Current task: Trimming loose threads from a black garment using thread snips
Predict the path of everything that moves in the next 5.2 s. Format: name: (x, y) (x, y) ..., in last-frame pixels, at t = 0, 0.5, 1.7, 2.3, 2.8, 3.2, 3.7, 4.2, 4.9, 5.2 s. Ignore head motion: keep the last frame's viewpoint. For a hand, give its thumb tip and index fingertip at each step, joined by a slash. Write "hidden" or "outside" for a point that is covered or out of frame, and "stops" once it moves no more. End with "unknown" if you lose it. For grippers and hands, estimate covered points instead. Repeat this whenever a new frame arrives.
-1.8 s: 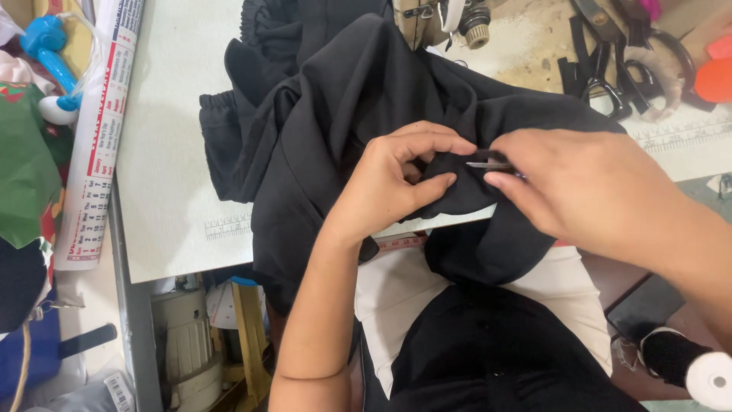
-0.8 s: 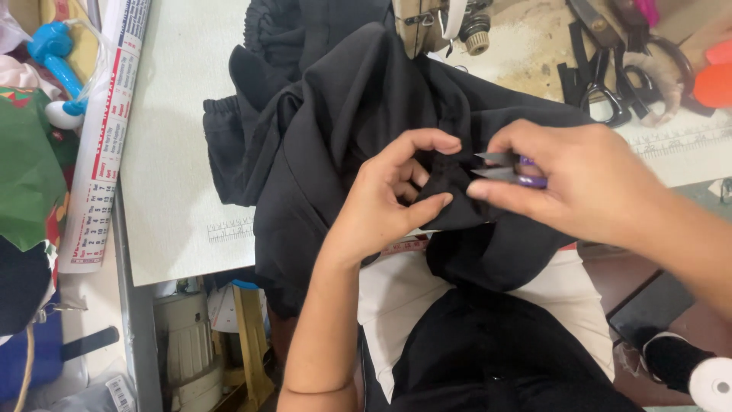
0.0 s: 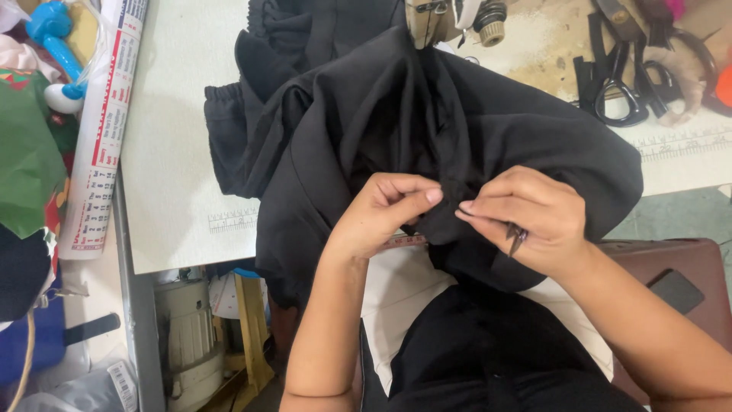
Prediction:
black garment: (393, 137) (393, 135) (393, 137) (394, 138) (393, 135) (392, 124) (387, 115) (391, 119) stops
purple-handled thread snips: (516, 236) (501, 236) (503, 212) (502, 194) (523, 168) (523, 179) (534, 223) (499, 238) (489, 239) (492, 243)
left hand: (440, 196)/(451, 192) (444, 211)/(443, 210) (432, 201)/(433, 203) (445, 199)/(437, 171) (458, 175)/(463, 167) (479, 184)/(483, 184) (469, 178)/(495, 166) (464, 198)/(497, 180) (456, 205)/(492, 184) (454, 205)/(493, 182)
right hand: (462, 209)/(464, 210) (459, 211)/(461, 214) (459, 194)/(460, 193) (472, 190)/(472, 193) (490, 167)/(488, 182) (486, 191)/(492, 182) (540, 188)/(496, 204) (491, 201)/(467, 229) (476, 204)/(457, 228) (476, 207)/(459, 233)

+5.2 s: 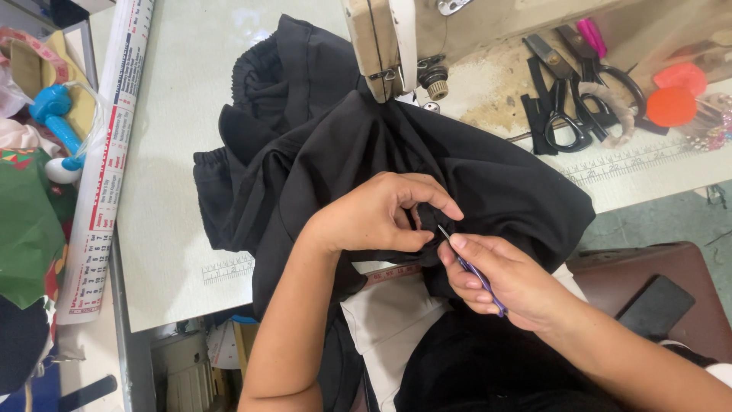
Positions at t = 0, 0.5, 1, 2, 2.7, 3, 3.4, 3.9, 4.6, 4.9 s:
black garment: (364, 167) (365, 168) (362, 167) (367, 183) (358, 185) (328, 194) (312, 205) (303, 201) stops
purple-handled thread snips: (471, 269) (468, 266) (477, 210) (482, 223) (442, 249) (390, 281) (397, 201) (368, 231) (360, 240) (360, 227)
left hand: (429, 239)/(460, 214) (432, 237)/(462, 214) (432, 221)/(449, 161) (417, 226)/(411, 217) (384, 253)/(394, 220) (313, 245)/(333, 228) (375, 249)/(344, 263) (336, 259)/(336, 255) (335, 265)/(336, 262) (343, 254)/(334, 249)
right hand: (452, 237)/(440, 263) (450, 232)/(439, 258) (442, 221)/(452, 204) (442, 243)/(445, 216) (415, 247)/(400, 232) (376, 283)/(346, 252) (382, 227)/(360, 192) (379, 241)/(391, 224) (370, 241)/(397, 227) (361, 248)/(354, 234)

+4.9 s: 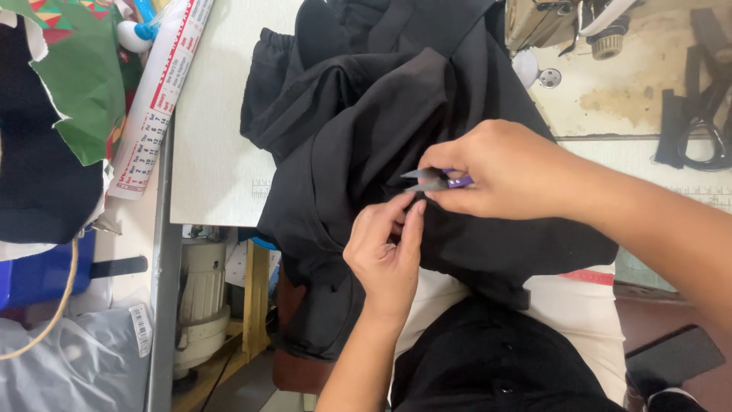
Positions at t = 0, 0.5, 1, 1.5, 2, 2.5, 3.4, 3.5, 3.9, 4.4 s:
black garment: (392, 137) (391, 138) (391, 141) (388, 143) (387, 144) (384, 144) (391, 142) (393, 145) (407, 145) (417, 147)
purple-handled thread snips: (440, 180) (455, 167) (424, 200) (434, 190) (441, 156) (413, 192) (449, 180) (466, 182) (519, 232) (553, 227)
left hand: (417, 203)/(411, 194) (402, 200)/(402, 194) (397, 212)/(399, 205) (392, 213)/(395, 209) (381, 197)/(385, 196) (383, 211)/(388, 206) (388, 216)/(391, 215) (397, 218)/(404, 206) (451, 230)/(448, 221) (443, 216)/(444, 203)
right hand: (436, 202)/(429, 186) (444, 192)/(439, 163) (432, 206)/(458, 200) (423, 209)/(419, 174) (426, 184)/(430, 152) (423, 202)/(450, 188) (446, 188)/(443, 177) (450, 190)/(449, 175) (456, 254)/(488, 229) (500, 222)/(498, 215)

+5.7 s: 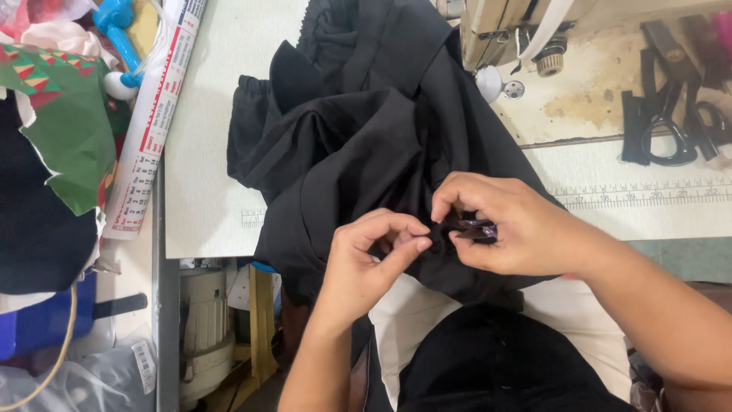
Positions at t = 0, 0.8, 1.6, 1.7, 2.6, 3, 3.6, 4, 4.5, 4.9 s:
black garment: (380, 166) (385, 166) (421, 145) stops
purple-handled thread snips: (478, 230) (493, 210) (555, 172) (549, 179) (539, 190) (541, 191) (497, 233) (500, 196) (491, 189) (490, 186)
left hand: (430, 244)/(426, 236) (447, 246)/(440, 241) (459, 155)/(452, 142) (463, 157)/(473, 152) (474, 188)/(473, 174) (472, 190)/(471, 180) (470, 179)/(473, 168) (463, 182)/(467, 176) (461, 187)/(463, 184) (442, 185)/(438, 182)
right hand: (449, 237)/(442, 221) (468, 241)/(472, 223) (511, 166)/(524, 169) (497, 171)/(520, 169) (499, 187)/(501, 192) (501, 183)/(505, 185) (480, 250)/(481, 213) (494, 204)/(493, 181) (488, 202)/(484, 178) (487, 199)/(490, 182)

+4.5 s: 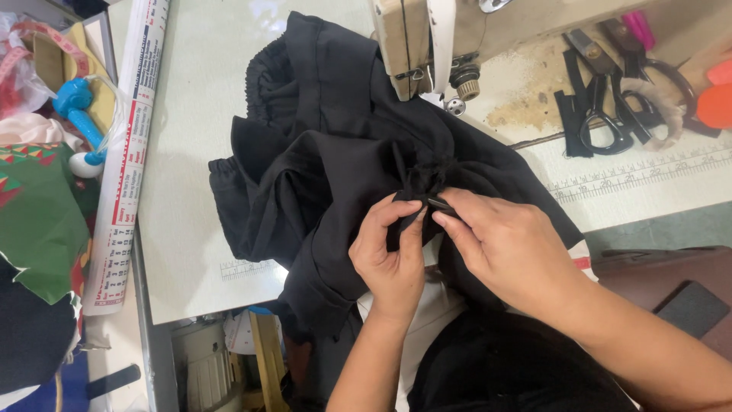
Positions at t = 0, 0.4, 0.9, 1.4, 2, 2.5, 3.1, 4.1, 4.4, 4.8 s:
purple-handled thread snips: (444, 206) (442, 204) (434, 214) (457, 217) (464, 235) (454, 225) (455, 223) (443, 214) (467, 230) (461, 218)
left hand: (415, 209)/(416, 207) (397, 210)/(393, 208) (404, 216)/(400, 211) (412, 212)/(412, 202) (420, 218)/(405, 208) (421, 223)/(419, 220) (423, 225)/(421, 223) (417, 223)/(422, 217) (416, 219)/(414, 213) (413, 210)/(409, 209)
right hand: (442, 219)/(437, 196) (441, 216)/(442, 199) (435, 224)/(446, 212) (432, 222)/(433, 201) (449, 250)/(451, 216) (450, 240)/(451, 225) (452, 240)/(452, 226) (451, 225)/(467, 222) (437, 246)/(437, 203) (433, 221)/(439, 209)

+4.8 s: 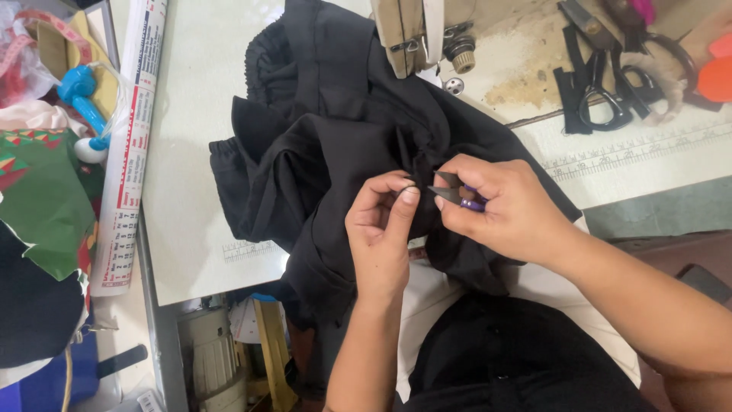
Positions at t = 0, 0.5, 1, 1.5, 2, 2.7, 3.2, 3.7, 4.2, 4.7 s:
purple-handled thread snips: (461, 197) (453, 202) (445, 202) (455, 212) (484, 198) (491, 191) (462, 202) (453, 197) (494, 191) (472, 209)
left hand: (413, 189)/(409, 188) (425, 206)/(423, 197) (427, 209)/(429, 205) (402, 193)/(403, 194) (406, 175)/(406, 174) (427, 198)/(429, 198) (426, 198)/(432, 196) (422, 198)/(427, 195) (422, 180)/(432, 182) (447, 243)/(440, 240)
right hand: (433, 200)/(439, 188) (451, 213)/(457, 199) (452, 214)/(481, 215) (431, 213)/(437, 206) (461, 201)/(459, 192) (460, 202)/(471, 195) (459, 214)/(469, 209) (457, 209)/(476, 210) (456, 198)/(457, 195) (467, 206)/(424, 201)

